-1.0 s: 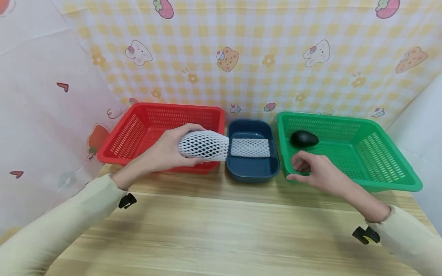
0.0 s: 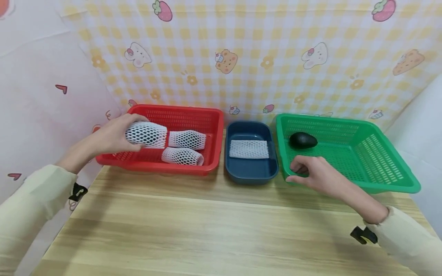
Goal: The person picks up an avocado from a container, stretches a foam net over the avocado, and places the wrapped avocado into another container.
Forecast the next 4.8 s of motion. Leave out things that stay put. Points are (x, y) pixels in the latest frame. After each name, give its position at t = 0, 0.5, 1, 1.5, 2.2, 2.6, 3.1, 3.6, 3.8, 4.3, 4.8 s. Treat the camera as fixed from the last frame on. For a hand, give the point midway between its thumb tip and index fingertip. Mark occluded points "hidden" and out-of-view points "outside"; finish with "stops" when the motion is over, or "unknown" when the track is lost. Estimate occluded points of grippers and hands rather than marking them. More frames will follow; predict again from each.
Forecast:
avocado wrapped in white foam net: (146, 135) (145, 137) (148, 147) (143, 153) stops
left hand: (143, 135) (140, 138) (145, 147) (148, 146) (226, 170) (235, 184) stops
right hand: (287, 177) (287, 177) (287, 178) (287, 177) (286, 178) (287, 178) (287, 178) (296, 171) (302, 161) (304, 141) (296, 136)

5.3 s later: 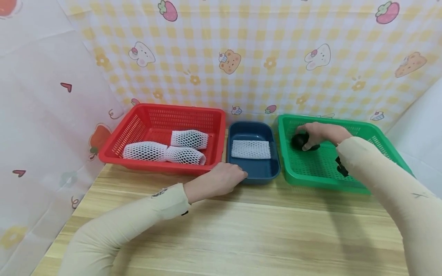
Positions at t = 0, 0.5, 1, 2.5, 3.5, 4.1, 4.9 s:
dark avocado: (303, 141) (304, 133) (296, 147) (267, 211) stops
left hand: (237, 186) (237, 185) (237, 186) (238, 186) (269, 147) (264, 145) (254, 148)
right hand: (298, 141) (299, 136) (289, 150) (262, 215) stops

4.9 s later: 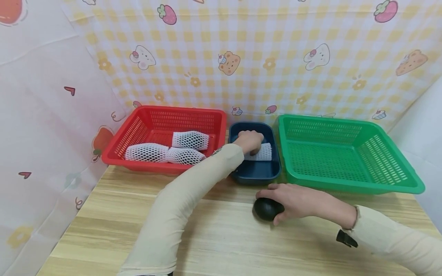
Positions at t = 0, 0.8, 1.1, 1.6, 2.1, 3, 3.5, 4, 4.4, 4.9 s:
dark avocado: (267, 209) (266, 210) (266, 210) (266, 209) (267, 209) (267, 196) stops
white foam net sleeve: (256, 153) (261, 145) (266, 144) (257, 157) (236, 157) (241, 158) (241, 162) (252, 147) (245, 148) (234, 149)
left hand: (255, 149) (263, 142) (264, 145) (251, 158) (228, 162) (233, 156) (233, 150) (220, 154) (222, 149) (211, 132)
right hand: (263, 213) (263, 213) (263, 213) (263, 213) (264, 211) (259, 171) (265, 165) (274, 154) (269, 157) (257, 177)

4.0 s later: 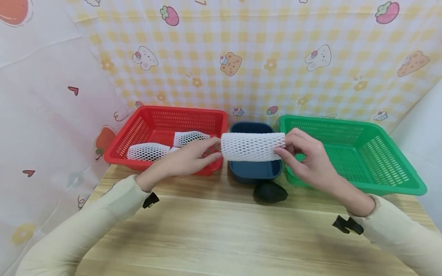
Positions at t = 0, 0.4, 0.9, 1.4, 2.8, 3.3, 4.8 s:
dark avocado: (270, 192) (270, 192) (270, 192) (270, 192) (267, 194) (266, 195) (280, 162)
white foam net sleeve: (253, 146) (245, 148) (235, 148) (232, 160) (238, 151) (238, 152) (232, 151)
left hand: (221, 154) (223, 149) (213, 132) (214, 133) (214, 141) (214, 142) (207, 141)
right hand: (275, 154) (270, 156) (257, 177) (255, 195) (265, 196) (264, 198) (281, 165)

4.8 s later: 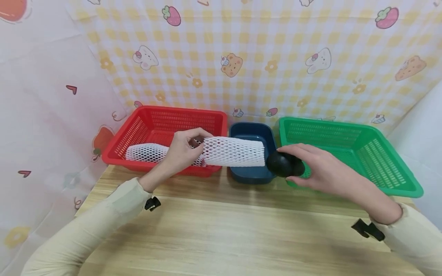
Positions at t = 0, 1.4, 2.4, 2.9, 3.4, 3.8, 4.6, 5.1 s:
dark avocado: (285, 164) (281, 148) (276, 151) (274, 154) (269, 152) (265, 148) (259, 149) (256, 150)
white foam net sleeve: (233, 152) (240, 147) (246, 151) (256, 154) (251, 151) (248, 151) stops
left hand: (208, 142) (216, 137) (239, 150) (261, 155) (257, 153) (255, 152) (256, 153) (258, 154)
right hand: (282, 167) (277, 151) (267, 154) (266, 153) (269, 152) (270, 150) (263, 152) (263, 152)

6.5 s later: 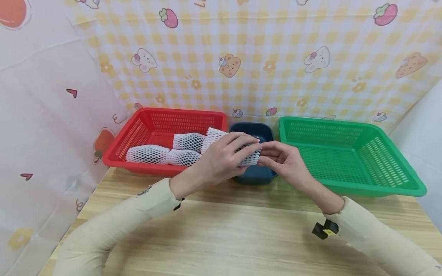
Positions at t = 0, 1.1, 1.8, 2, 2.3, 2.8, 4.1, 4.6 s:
dark avocado: (245, 152) (246, 154) (242, 156) (242, 156) (241, 155) (239, 155) (178, 135) (163, 125)
white foam net sleeve: (242, 153) (239, 148) (240, 156) (241, 155) (240, 154) (239, 155) (179, 135) (165, 125)
left hand: (255, 157) (260, 162) (256, 159) (252, 158) (241, 155) (234, 157) (174, 134) (160, 125)
right hand: (257, 155) (250, 139) (238, 150) (240, 151) (242, 151) (246, 154) (302, 186) (303, 186)

